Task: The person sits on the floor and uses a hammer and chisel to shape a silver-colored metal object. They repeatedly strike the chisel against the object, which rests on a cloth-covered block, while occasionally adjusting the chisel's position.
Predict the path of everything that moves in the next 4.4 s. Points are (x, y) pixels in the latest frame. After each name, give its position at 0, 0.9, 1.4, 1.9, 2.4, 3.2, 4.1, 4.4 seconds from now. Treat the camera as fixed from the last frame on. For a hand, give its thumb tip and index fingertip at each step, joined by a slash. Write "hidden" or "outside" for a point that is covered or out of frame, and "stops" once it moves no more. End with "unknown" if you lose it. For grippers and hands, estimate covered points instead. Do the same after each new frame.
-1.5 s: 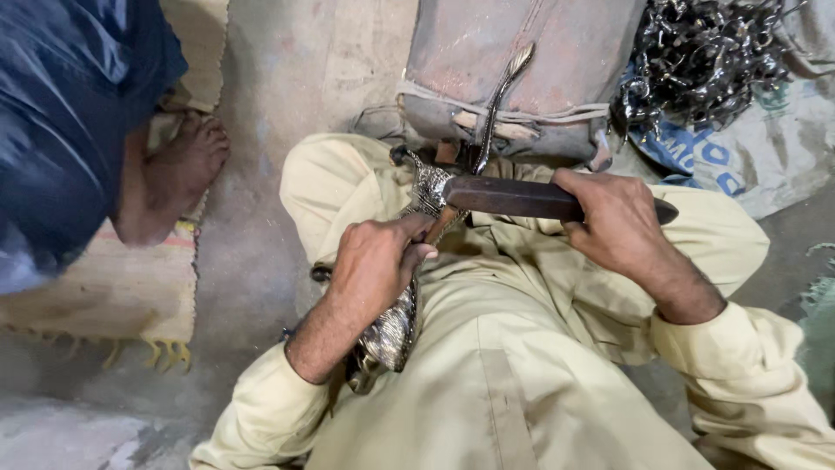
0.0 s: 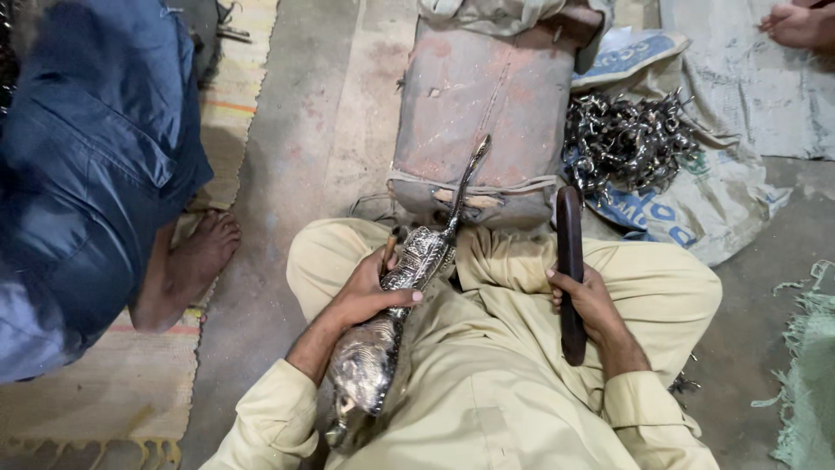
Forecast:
engraved silver lion figurine: (397, 298) (431, 290) (435, 282) (435, 270) (435, 280) (438, 268) (433, 275) (433, 275)
dark wooden mallet stick: (570, 274) (566, 256) (560, 247) (566, 241) (564, 233) (527, 247) (607, 178) (608, 204)
small brown chisel: (389, 253) (415, 241) (417, 231) (420, 220) (409, 225) (398, 218) (359, 207) (391, 169)
left hand: (420, 298)/(408, 260) (442, 270)/(441, 248) (448, 265)/(442, 240) (446, 252)/(434, 234) (445, 260)/(420, 239) (423, 229)/(408, 237) (366, 217)/(373, 214) (400, 192)/(404, 175)
right hand: (548, 272)/(553, 273) (533, 245)/(537, 246) (542, 246)/(547, 245) (542, 236)/(550, 236) (545, 230)/(550, 229) (489, 263)/(505, 247) (579, 196)/(584, 189) (593, 203)/(583, 202)

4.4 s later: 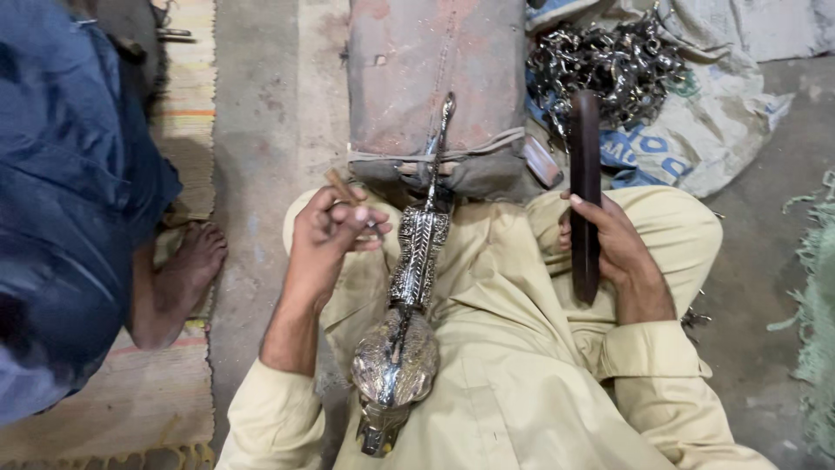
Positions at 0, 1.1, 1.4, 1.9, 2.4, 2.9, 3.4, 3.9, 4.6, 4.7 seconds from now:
dark wooden mallet stick: (584, 196) (535, 119) (521, 138) (517, 137) (525, 112) (528, 81) (530, 141) (520, 146) (521, 136) (513, 134)
small brown chisel: (347, 195) (435, 165) (436, 163) (434, 166) (433, 172) (426, 173) (431, 177) stops
left hand: (359, 216)/(362, 198) (441, 194)/(433, 159) (441, 193)/(434, 159) (439, 193)/(432, 160) (439, 197)/(431, 159) (434, 197)/(423, 160) (436, 201)/(423, 166) (432, 204)/(419, 171) stops
right hand: (568, 197)/(560, 196) (550, 170)/(543, 132) (546, 167)/(536, 127) (538, 167)/(533, 136) (530, 156)/(532, 119) (542, 141)/(550, 114) (543, 154)/(534, 122) (539, 163)/(531, 132) (528, 141)/(526, 106) (543, 151)/(534, 115)

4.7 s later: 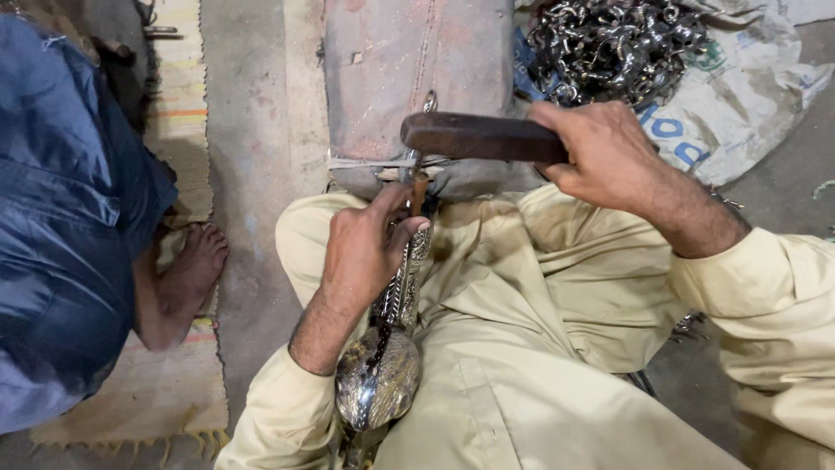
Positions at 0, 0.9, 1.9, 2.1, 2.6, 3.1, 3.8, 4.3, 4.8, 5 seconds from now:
dark wooden mallet stick: (511, 140) (508, 142) (519, 151) (520, 155) (538, 85) (587, 88) (526, 156) (557, 99) (520, 162) (519, 166)
small brown chisel: (417, 198) (415, 205) (424, 212) (421, 211) (412, 208) (419, 209) (422, 217) (419, 213) (424, 219) (420, 224)
left hand: (425, 221)/(410, 194) (425, 227)/(408, 199) (431, 225)/(413, 199) (427, 227)/(413, 200) (416, 227)/(403, 199) (414, 231)/(412, 207) (421, 239)/(410, 214) (406, 239)/(407, 214) (421, 239)/(413, 218) (420, 238)/(414, 214)
right hand: (545, 158)/(534, 119) (527, 160)/(533, 128) (539, 159)/(532, 123) (534, 165)/(531, 132) (530, 154)/(537, 127) (531, 129)/(549, 109) (545, 178)/(555, 157) (537, 156)/(557, 143) (538, 175)/(532, 156) (540, 173)/(539, 151)

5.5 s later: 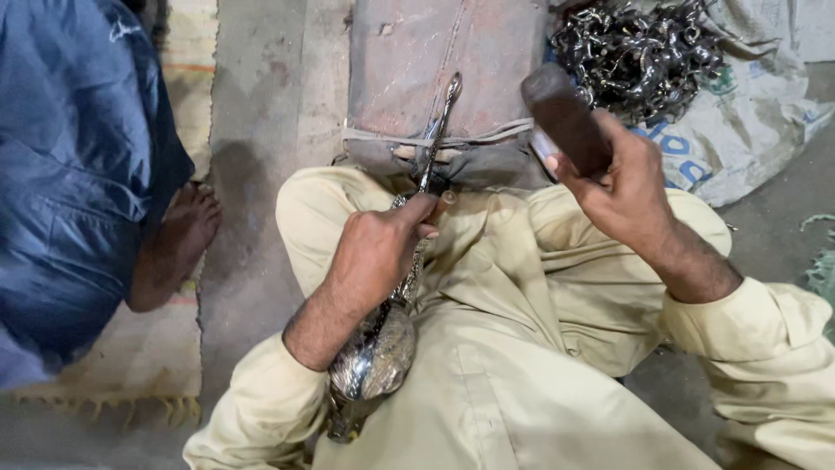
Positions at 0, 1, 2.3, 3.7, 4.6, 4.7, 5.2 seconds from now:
dark wooden mallet stick: (574, 128) (561, 186) (565, 192) (559, 169) (539, 196) (545, 198) (559, 161)
small brown chisel: (440, 209) (439, 221) (438, 229) stops
left hand: (429, 224)/(431, 203) (418, 241)/(432, 216) (413, 247)/(434, 223) (428, 245)/(429, 225) (420, 247)/(438, 225) (413, 242)/(429, 224) (411, 247)/(428, 225)
right hand: (565, 171)/(570, 150) (577, 189)/(570, 166) (577, 193)/(571, 170) (571, 203)/(572, 171) (560, 205)/(567, 181) (563, 205)/(564, 183) (549, 205)/(557, 182)

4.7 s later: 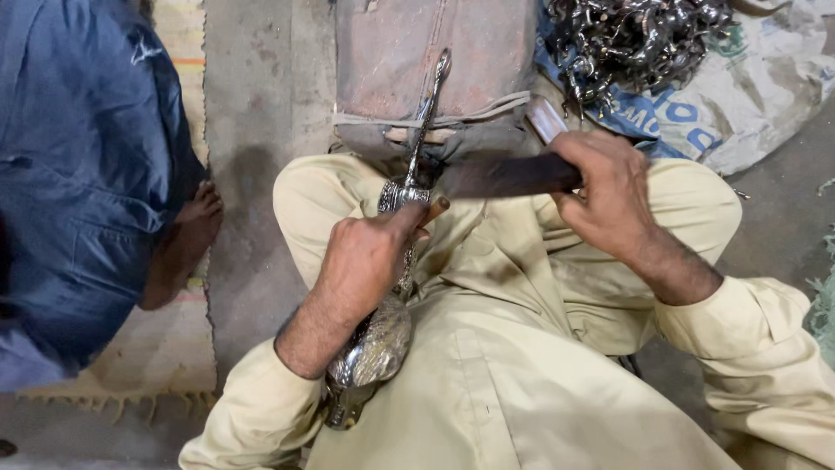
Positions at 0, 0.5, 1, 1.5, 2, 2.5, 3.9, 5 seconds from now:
dark wooden mallet stick: (535, 175) (548, 135) (528, 173) (539, 151) (590, 129) (535, 188) (531, 176) (524, 194)
small brown chisel: (433, 213) (430, 213) (432, 213) (393, 202) (415, 209) (422, 213) stops
left hand: (402, 230)/(417, 210) (400, 234)/(415, 211) (407, 236)/(414, 217) (410, 225)/(398, 202) (414, 236)/(409, 206) (414, 232)/(419, 212) (410, 235)/(418, 212) (409, 241)/(412, 215)
right hand: (554, 181)/(553, 158) (540, 182)/(546, 157) (541, 181)/(551, 156) (507, 205)/(520, 194) (539, 181)/(552, 167) (545, 202)/(543, 167) (551, 194)/(558, 164) (540, 220)/(538, 182)

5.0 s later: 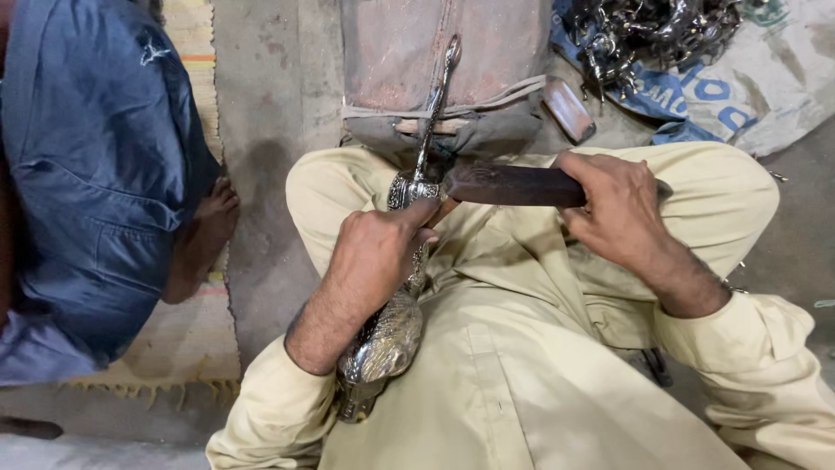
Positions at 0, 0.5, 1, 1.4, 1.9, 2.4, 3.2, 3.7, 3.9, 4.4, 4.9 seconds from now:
dark wooden mallet stick: (548, 187) (543, 166) (530, 158) (575, 111) (542, 167) (539, 160) (533, 150) (534, 141) (539, 133) (520, 168) (538, 134)
small brown chisel: (442, 211) (438, 212) (436, 209) (438, 216) (439, 214) (442, 213) (434, 213) (430, 213) (426, 217) (423, 219) (421, 231)
left hand: (429, 237)/(432, 211) (433, 237)/(427, 210) (432, 243)/(423, 215) (428, 241)/(428, 210) (433, 242)/(430, 210) (434, 243)/(431, 211) (429, 241)/(420, 217) (423, 243)/(420, 215) (423, 244)/(417, 215) (421, 242)/(419, 218) (416, 251)/(413, 225)
right hand: (565, 213)/(563, 174) (559, 192)/(559, 156) (551, 190)/(556, 157) (554, 154)/(568, 137) (561, 203)/(557, 169) (554, 198)/(561, 174) (552, 196)/(544, 159) (550, 195)/(555, 165) (553, 185)/(553, 157) (535, 194)/(534, 153) (532, 180)/(539, 153)

